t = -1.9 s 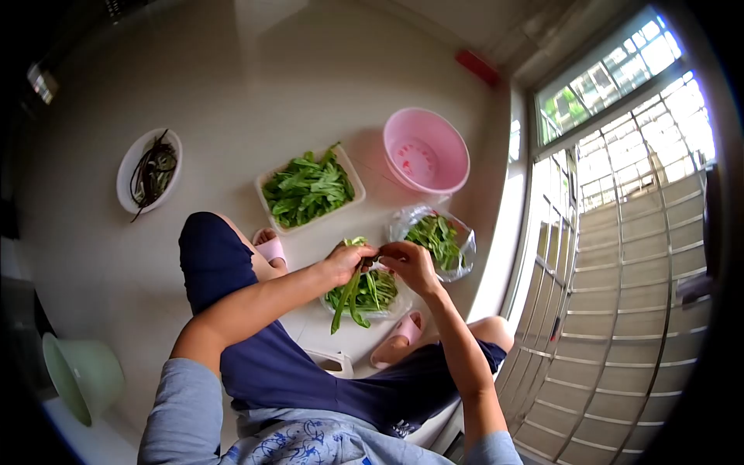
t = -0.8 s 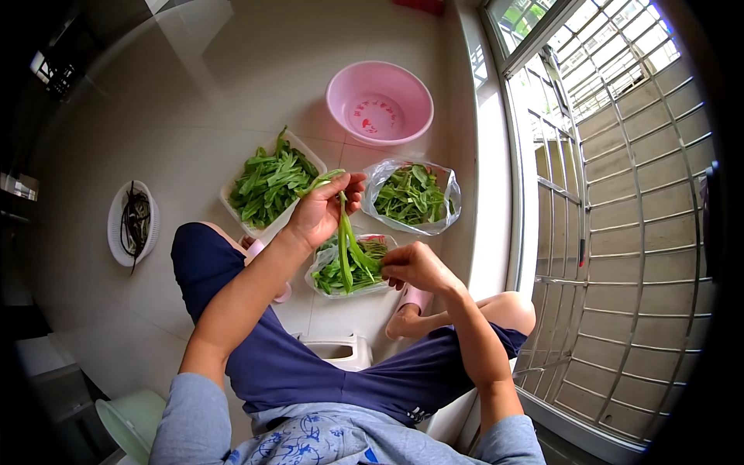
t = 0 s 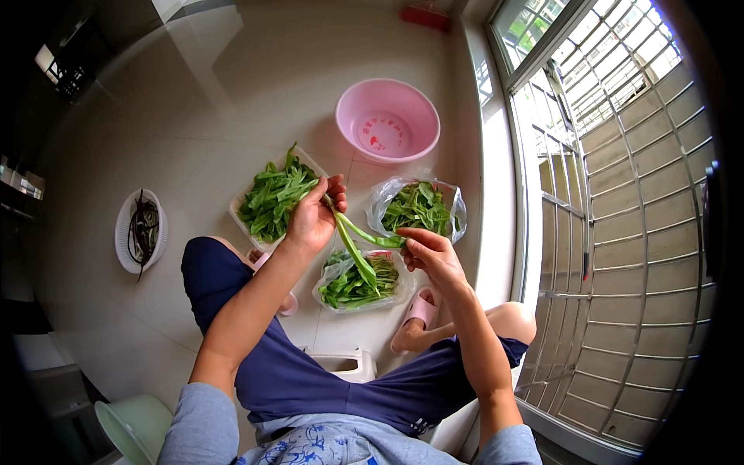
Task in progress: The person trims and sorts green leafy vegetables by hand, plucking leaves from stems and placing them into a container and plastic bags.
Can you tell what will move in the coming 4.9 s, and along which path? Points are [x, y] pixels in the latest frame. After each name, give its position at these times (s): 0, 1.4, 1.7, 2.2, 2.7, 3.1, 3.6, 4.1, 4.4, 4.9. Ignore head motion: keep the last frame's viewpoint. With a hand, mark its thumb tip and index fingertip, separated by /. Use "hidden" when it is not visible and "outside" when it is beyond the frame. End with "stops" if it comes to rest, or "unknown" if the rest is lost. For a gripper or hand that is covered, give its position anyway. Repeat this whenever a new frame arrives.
leafy green stalk: [345, 230] [347, 235] [358, 246] [371, 255] [379, 243] [370, 225] [368, 249] [373, 247] [372, 254] [377, 244]
left hand: [322, 177]/[338, 179] [330, 182]/[346, 184] [355, 198]/[374, 201] [375, 235]/[377, 237] [377, 229]/[379, 231] [379, 231]/[380, 236] [369, 225]/[365, 229] [374, 233]/[370, 235] [374, 241]/[373, 242] [369, 229]/[374, 231]
right hand: [410, 240]/[400, 233] [440, 214]/[441, 198] [370, 248]/[369, 239] [377, 246]/[375, 251] [383, 235]/[375, 243] [387, 238]/[391, 239] [408, 222]/[404, 227] [373, 251]/[379, 247] [377, 251]/[375, 252] [375, 242]/[372, 250]

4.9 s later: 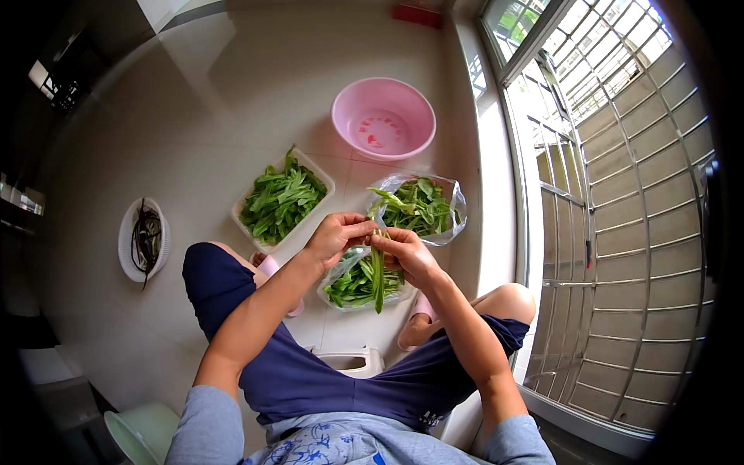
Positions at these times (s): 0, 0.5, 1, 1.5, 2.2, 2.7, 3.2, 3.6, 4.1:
leafy green stalk: [378, 238] [412, 204] hidden hidden hidden hidden hidden hidden hidden
leafy green stalk: hidden hidden hidden hidden hidden [369, 272] [376, 270] [392, 294] [372, 273]
plucked green leaves: hidden [471, 237] [451, 241] [305, 205] hidden hidden hidden hidden hidden
left hand: [370, 224]/[374, 226] [405, 202]/[407, 206] [345, 152]/[349, 148] [189, 166]/[194, 157] [239, 164]/[246, 156] [267, 174]/[275, 165] [345, 233]/[351, 219] [393, 305]/[400, 287] [380, 244]/[378, 243]
right hand: [376, 237]/[374, 244] [490, 205]/[485, 205] [463, 210]/[455, 212] [308, 180]/[306, 180] [402, 279]/[399, 275] [377, 283]/[380, 279] [394, 287]/[391, 287] [402, 284]/[392, 280] [411, 278]/[404, 272]

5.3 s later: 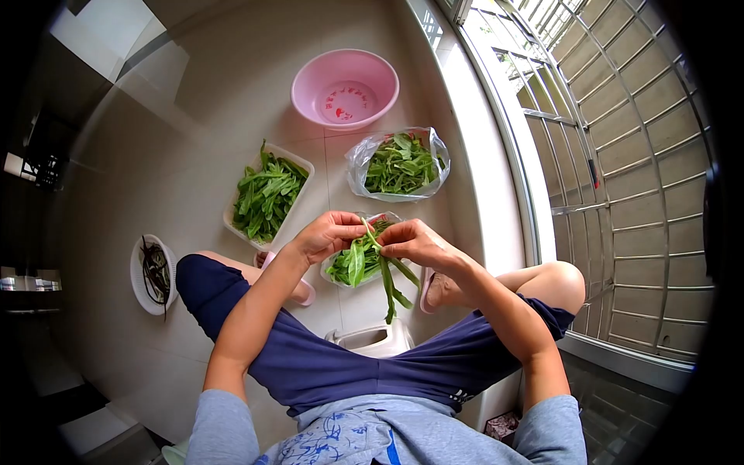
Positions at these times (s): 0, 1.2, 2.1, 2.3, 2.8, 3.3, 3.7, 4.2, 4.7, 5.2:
leafy green stalk: [381, 258] [373, 235] [377, 266] [366, 262] [350, 262] [338, 277] [347, 271] [338, 272] [321, 259] [306, 260]
long green leaf: hidden hidden hidden [390, 273] [397, 262] [365, 230] [368, 235] [357, 232] [407, 171] [348, 187]
left hand: [361, 229]/[368, 228] [349, 207]/[353, 208] [357, 217]/[364, 222] [342, 206]/[349, 214] [343, 211]/[349, 216] [363, 225]/[370, 224] [362, 228]/[370, 226] [359, 232]/[362, 226] [340, 220]/[341, 218] [313, 209]/[313, 210]
right hand: [384, 251]/[379, 249] [401, 209]/[394, 207] [373, 238]/[368, 246] [379, 232]/[372, 240] [387, 219]/[375, 225] [395, 194]/[384, 196] [394, 194]/[382, 193] [367, 224]/[362, 224] [398, 176]/[399, 173] [344, 185]/[342, 183]

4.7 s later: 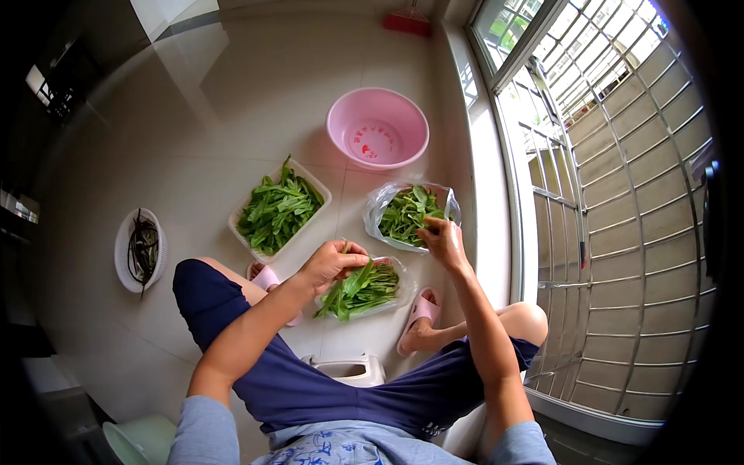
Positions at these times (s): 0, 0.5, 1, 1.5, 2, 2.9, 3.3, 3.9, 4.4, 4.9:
leafy green stalk: [341, 291] [324, 288] [302, 300] [293, 281] [298, 261] [343, 275] [360, 272] [363, 272] [364, 270] [356, 253]
long green leaf: [430, 227] [379, 231] [327, 221] hidden hidden hidden hidden hidden hidden hidden
left hand: [367, 259]/[367, 257] [343, 243]/[342, 243] [313, 247]/[316, 251] [287, 241]/[298, 242] [292, 233]/[303, 235] [334, 218]/[350, 221] [355, 240]/[365, 243] [360, 254]/[365, 254] [358, 247]/[364, 247] [349, 236]/[353, 234]
right hand: [422, 230]/[422, 226] [378, 228]/[374, 224] [327, 210]/[327, 209] [339, 239]/[335, 242] [351, 242]/[354, 241] [349, 260]/[349, 263] [363, 260]/[367, 267] [370, 261]/[371, 271] [371, 256]/[369, 263] [379, 236]/[374, 240]

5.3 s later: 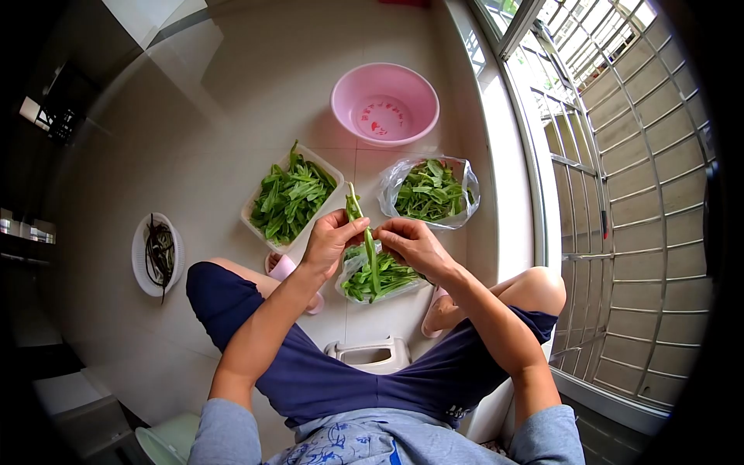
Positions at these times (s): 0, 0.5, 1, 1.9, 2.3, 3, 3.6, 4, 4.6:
leafy green stalk: [367, 241] [374, 247] [364, 240] [385, 199] hidden hidden hidden hidden hidden
plucked green leaves: [392, 252] [393, 241] [401, 272] [423, 258] [485, 218] [343, 218] hidden hidden hidden
left hand: [365, 222]/[364, 222] [371, 230]/[369, 231] [370, 230]/[372, 230] [388, 208]/[395, 211] [410, 187]/[408, 190] [199, 185]/[207, 176] [194, 180]/[199, 176] [272, 169]/[290, 165] [270, 179]/[283, 174]
right hand: [382, 234]/[376, 240] [374, 248]/[376, 247] [383, 239]/[376, 251] [418, 222]/[414, 226] [495, 190]/[486, 190] [339, 193]/[336, 195] [383, 232]/[379, 231] [406, 277]/[404, 269] [395, 248]/[392, 243]

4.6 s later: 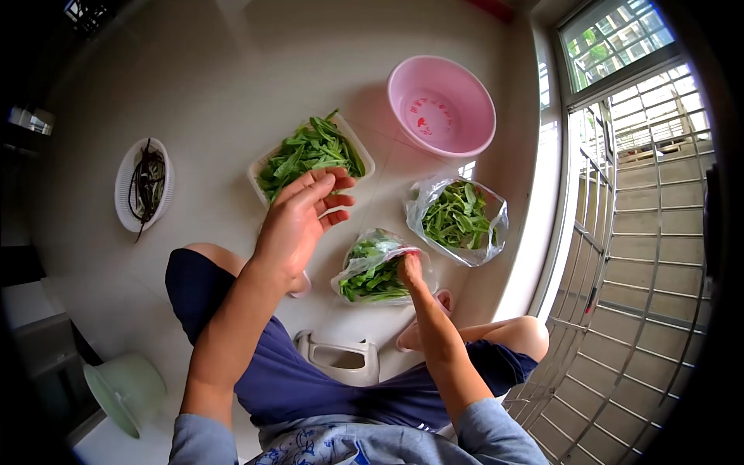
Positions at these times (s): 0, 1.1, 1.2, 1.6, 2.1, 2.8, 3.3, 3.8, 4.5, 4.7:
leafy green stalk: hidden hidden hidden hidden hidden [388, 290] [419, 292] [410, 305] [400, 324] [394, 318]
clear plastic bag of leafy stalks: [379, 271] [380, 279] [380, 279] [386, 287] [392, 290] [397, 295] [409, 310] [450, 375] stops
left hand: [327, 178]/[343, 174] [389, 225]/[395, 218] [394, 248]/[398, 242] [384, 292]/[383, 285] [365, 313]/[363, 307] [357, 312]/[355, 310] [379, 320]/[375, 314] [408, 329]/[405, 310] [380, 319]/[376, 311] [389, 327]/[386, 322]
right hand: [402, 257]/[400, 250] [398, 301]/[393, 296] [403, 301]/[397, 293] [415, 299]/[413, 288] [454, 298]/[449, 278] [396, 307]/[392, 305] [440, 288]/[429, 291] [445, 314]/[431, 307] [452, 336]/[448, 322] [418, 339]/[419, 330]

